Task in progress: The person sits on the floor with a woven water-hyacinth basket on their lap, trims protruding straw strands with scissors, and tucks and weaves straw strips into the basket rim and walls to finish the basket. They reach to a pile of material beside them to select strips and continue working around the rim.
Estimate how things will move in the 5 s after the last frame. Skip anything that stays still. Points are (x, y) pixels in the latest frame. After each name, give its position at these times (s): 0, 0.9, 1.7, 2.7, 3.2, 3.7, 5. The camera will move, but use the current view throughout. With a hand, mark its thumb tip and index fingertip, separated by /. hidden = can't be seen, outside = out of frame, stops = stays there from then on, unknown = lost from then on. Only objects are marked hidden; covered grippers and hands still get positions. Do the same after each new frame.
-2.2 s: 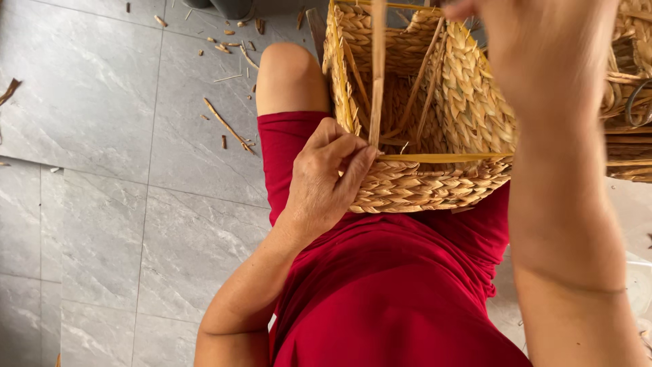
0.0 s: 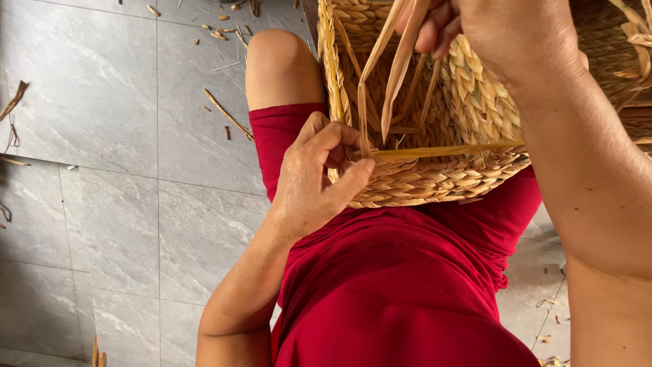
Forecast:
long flat straw strip: (392, 20) (364, 47) (412, 219) (420, 183) (408, 47) (439, 54) (386, 132)
left hand: (367, 157)/(360, 151) (370, 163)/(359, 147) (363, 139)/(359, 150) (364, 156)/(375, 142) (378, 147)/(371, 144) (376, 164)/(369, 155) (375, 142)/(365, 144)
right hand: outside/(422, 11) (375, 19)/(369, 52) (471, 308)/(473, 310) (554, 217)/(484, 215) unknown

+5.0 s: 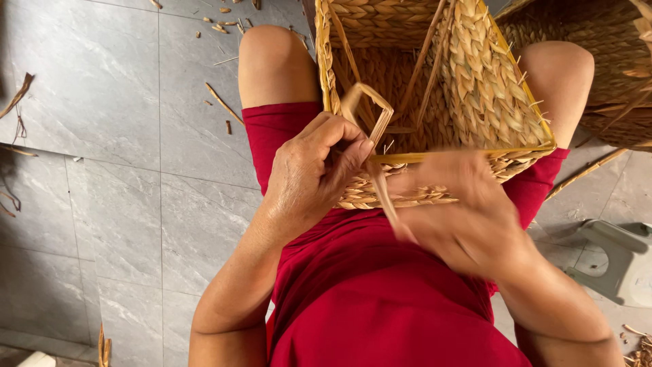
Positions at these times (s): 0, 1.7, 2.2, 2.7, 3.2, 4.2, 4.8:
woven basket with yellow rim frame: (426, 97) (419, 93) (413, 88) stops
long flat straw strip: (379, 133) (389, 31) outside (424, 4) (432, 2) (403, 21) (415, 4)
left hand: (368, 142)/(358, 143) (384, 155)/(382, 155) (381, 150)/(377, 148) (362, 122)/(364, 110) (54, 139)/outside (42, 188)/(20, 195) (131, 131)/(127, 113)

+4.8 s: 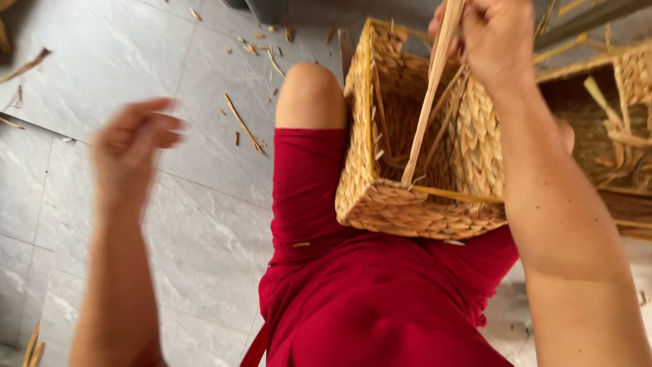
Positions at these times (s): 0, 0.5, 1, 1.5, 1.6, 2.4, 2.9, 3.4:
woven basket with yellow rim frame: (423, 138) (439, 144) (427, 149) (427, 152) (427, 153) (402, 134) (368, 126) (386, 130)
long flat straw strip: (436, 71) (458, 94) (440, 113) (438, 112) (434, 114) (374, 117) (354, 103) (399, 264)
left hand: (163, 125)/(164, 108) (398, 196)/(394, 184) (389, 201)/(382, 187) (386, 200)/(380, 184) (385, 201)/(380, 185) (344, 192)/(341, 170) (302, 154)/(298, 159) (329, 157)/(327, 161)
right hand: (465, 2)/(446, 16) (504, 24)/(477, 48) (442, 81)/(423, 108) (440, 82)/(425, 105) (440, 83)/(424, 106) (399, 131)/(399, 121) (355, 197)/(356, 183) (406, 274)/(400, 257)

